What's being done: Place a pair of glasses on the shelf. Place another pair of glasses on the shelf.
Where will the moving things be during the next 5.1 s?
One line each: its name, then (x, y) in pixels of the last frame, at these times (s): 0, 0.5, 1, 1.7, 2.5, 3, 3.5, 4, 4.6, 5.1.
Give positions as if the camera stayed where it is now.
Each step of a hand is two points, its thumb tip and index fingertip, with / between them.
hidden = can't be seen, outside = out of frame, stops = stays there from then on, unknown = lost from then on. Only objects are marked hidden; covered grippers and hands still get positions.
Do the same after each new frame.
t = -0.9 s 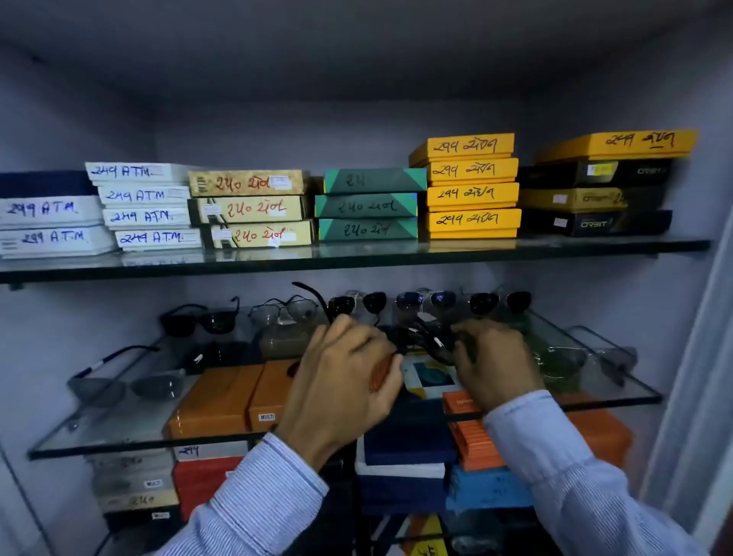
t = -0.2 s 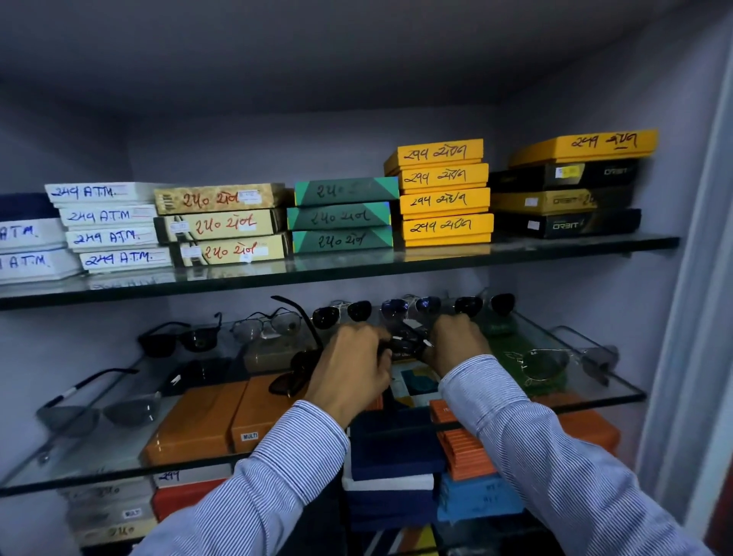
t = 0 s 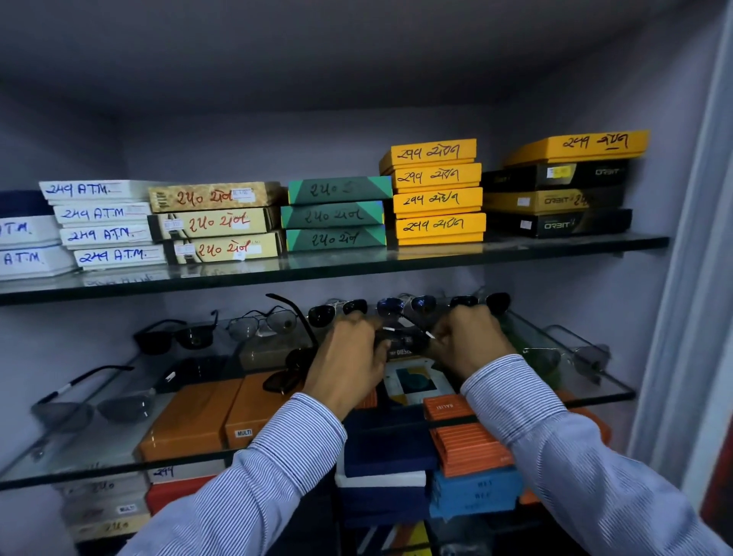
black sunglasses: (403, 338) (422, 357) (432, 372) (416, 377) stops
round wire-frame clear glasses: hidden hidden hidden (354, 355) (328, 362) (338, 346) (333, 375) (348, 386) stops
left hand: (387, 334)/(385, 317) (409, 344)/(403, 346) (400, 351)/(403, 347) (320, 331)/(321, 331) (304, 354)/(308, 348) (317, 340)/(318, 339) (302, 339)/(301, 338) (305, 368)/(299, 362) (309, 367)/(303, 360) (268, 348)/(261, 344)
right hand: (431, 345)/(434, 340) (466, 343)/(466, 340) (488, 343)/(499, 327) (427, 329)/(423, 334) (347, 329)/(346, 322) (342, 331)/(333, 318) (354, 337)/(362, 345) (379, 341)/(394, 332) (380, 350)/(397, 329) (346, 327)/(354, 324)

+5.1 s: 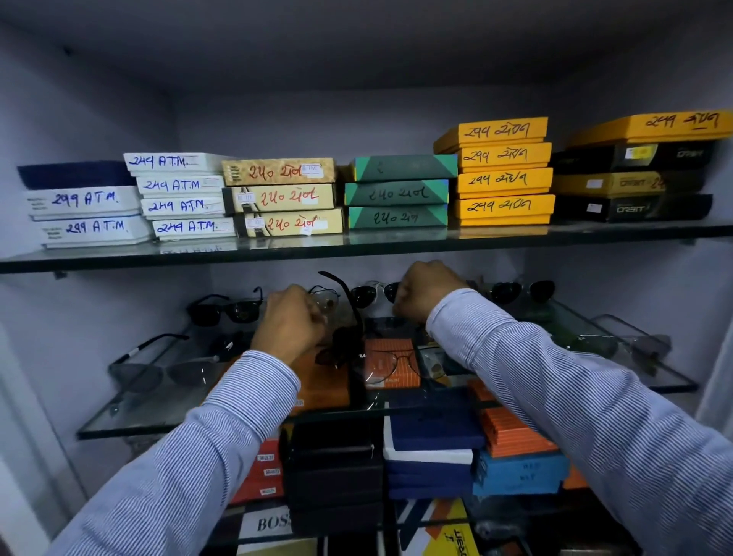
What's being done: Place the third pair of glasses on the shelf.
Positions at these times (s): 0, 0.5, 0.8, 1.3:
brown-tinted sunglasses with dark arms: (341, 347) (328, 334) (308, 332) (257, 346)
left hand: (322, 323)/(314, 319) (343, 350)/(329, 351) (317, 338)/(305, 332) (259, 326)/(249, 331)
right hand: (399, 306)/(406, 304) (361, 320)/(352, 315) (358, 309)/(353, 305) (321, 307)/(331, 300)

